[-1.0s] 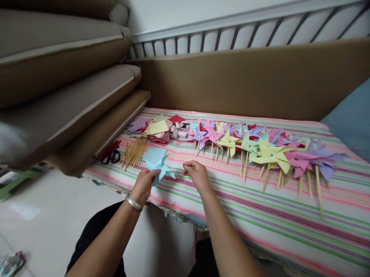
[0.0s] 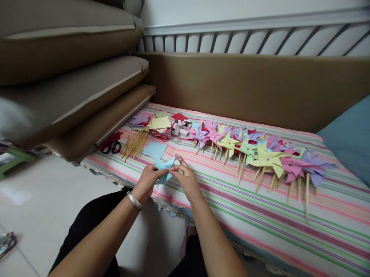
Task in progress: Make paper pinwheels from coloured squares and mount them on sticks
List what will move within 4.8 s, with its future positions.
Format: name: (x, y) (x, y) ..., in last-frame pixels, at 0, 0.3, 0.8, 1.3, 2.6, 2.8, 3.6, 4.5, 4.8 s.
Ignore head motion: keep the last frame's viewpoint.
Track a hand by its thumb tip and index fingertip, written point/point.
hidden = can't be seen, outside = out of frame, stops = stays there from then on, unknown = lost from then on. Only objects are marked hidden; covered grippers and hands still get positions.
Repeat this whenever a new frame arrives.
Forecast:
light blue paper pinwheel: (166, 168) (167, 169) (167, 170) (168, 169) (168, 169) (169, 170) (176, 169) (175, 167) (184, 169)
left hand: (170, 170)/(170, 168) (171, 171)/(171, 168) (172, 171)/(171, 168) (173, 171)/(172, 168) (170, 170)/(169, 168) (171, 171)/(171, 169) (148, 153)/(148, 154) (152, 130)/(150, 129) (152, 139)/(150, 142)
right hand: (171, 171)/(169, 170) (171, 171)/(170, 170) (172, 172)/(171, 171) (172, 171)/(172, 171) (174, 170)/(176, 165) (173, 169)/(173, 165) (177, 168)/(178, 167) (177, 167)/(177, 165) (187, 166)/(187, 165)

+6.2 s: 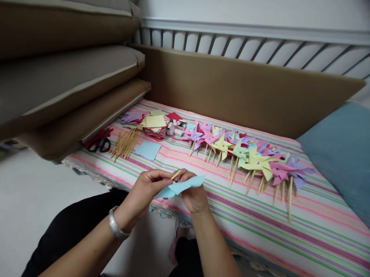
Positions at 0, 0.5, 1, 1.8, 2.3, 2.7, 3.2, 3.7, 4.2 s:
light blue paper pinwheel: (179, 187) (175, 189) (166, 212) (170, 203) (183, 191) (179, 187) (176, 190) stops
thin wooden stick: (166, 183) (155, 174) (139, 167) (146, 170) (161, 184) (168, 180) (171, 181) stops
left hand: (175, 181)/(176, 176) (163, 169)/(163, 168) (127, 149)/(125, 147) (154, 175)/(156, 165) (166, 181)/(167, 183) (169, 182)/(172, 179) (169, 183)/(171, 179) stops
right hand: (185, 184)/(183, 182) (175, 188)/(176, 186) (168, 206)/(167, 206) (170, 202)/(171, 197) (188, 188)/(187, 187) (180, 186)/(181, 184) (176, 188)/(176, 188) stops

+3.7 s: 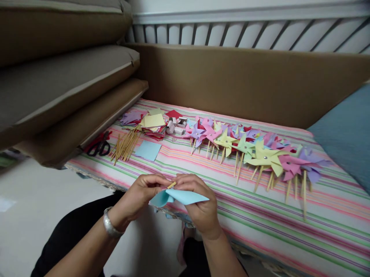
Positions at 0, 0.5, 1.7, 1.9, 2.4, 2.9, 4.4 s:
light blue paper pinwheel: (176, 197) (175, 195) (177, 193) (177, 192) (177, 191) (174, 190) (138, 146)
thin wooden stick: (171, 186) (169, 185) (171, 186) (172, 185) (173, 185) (173, 183) (141, 187)
left hand: (169, 188)/(171, 185) (168, 188)/(170, 184) (169, 188)/(171, 188) (169, 188)/(171, 188) (169, 189)/(171, 189) (171, 190)/(171, 191) (140, 156)/(137, 153)
right hand: (177, 191)/(174, 191) (176, 191)/(174, 191) (176, 190)/(175, 190) (177, 190)/(175, 189) (176, 189)/(175, 187) (176, 187)/(176, 185) (146, 201)/(143, 197)

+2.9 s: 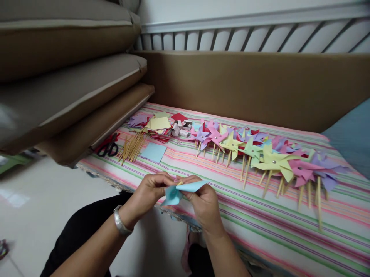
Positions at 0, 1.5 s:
light blue paper pinwheel: (180, 190) (146, 147)
thin wooden stick: (179, 184) (148, 187)
left hand: (178, 190)/(177, 191) (148, 157)/(145, 154)
right hand: (182, 188)/(182, 186) (152, 200)/(149, 197)

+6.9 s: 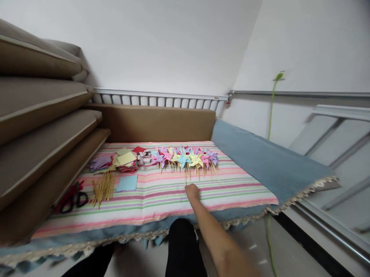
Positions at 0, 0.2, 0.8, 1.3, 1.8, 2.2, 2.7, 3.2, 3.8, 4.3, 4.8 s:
light blue paper square: (127, 183) (127, 183) (127, 183) (127, 183) (127, 183) (127, 183) (127, 184) (128, 182) (118, 199) (107, 230) (114, 230)

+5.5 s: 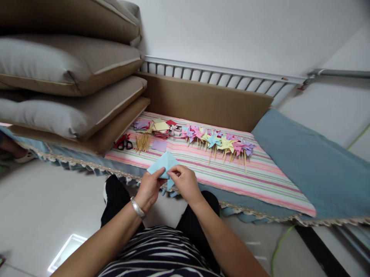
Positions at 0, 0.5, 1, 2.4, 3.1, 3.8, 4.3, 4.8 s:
light blue paper square: (164, 165) (163, 168) (168, 175) (166, 171) (166, 171) (171, 175) (169, 179) (168, 179)
left hand: (167, 168)/(165, 167) (170, 173)/(166, 167) (169, 176)/(166, 169) (165, 174)/(164, 174) (164, 174)/(163, 174) (172, 180)/(171, 179) (171, 181)/(171, 182) (171, 183)/(171, 184)
right hand: (169, 172)/(169, 173) (170, 173)/(170, 173) (169, 176)/(170, 164) (175, 185)/(172, 185) (173, 188)/(170, 187) (172, 182)/(172, 181) stops

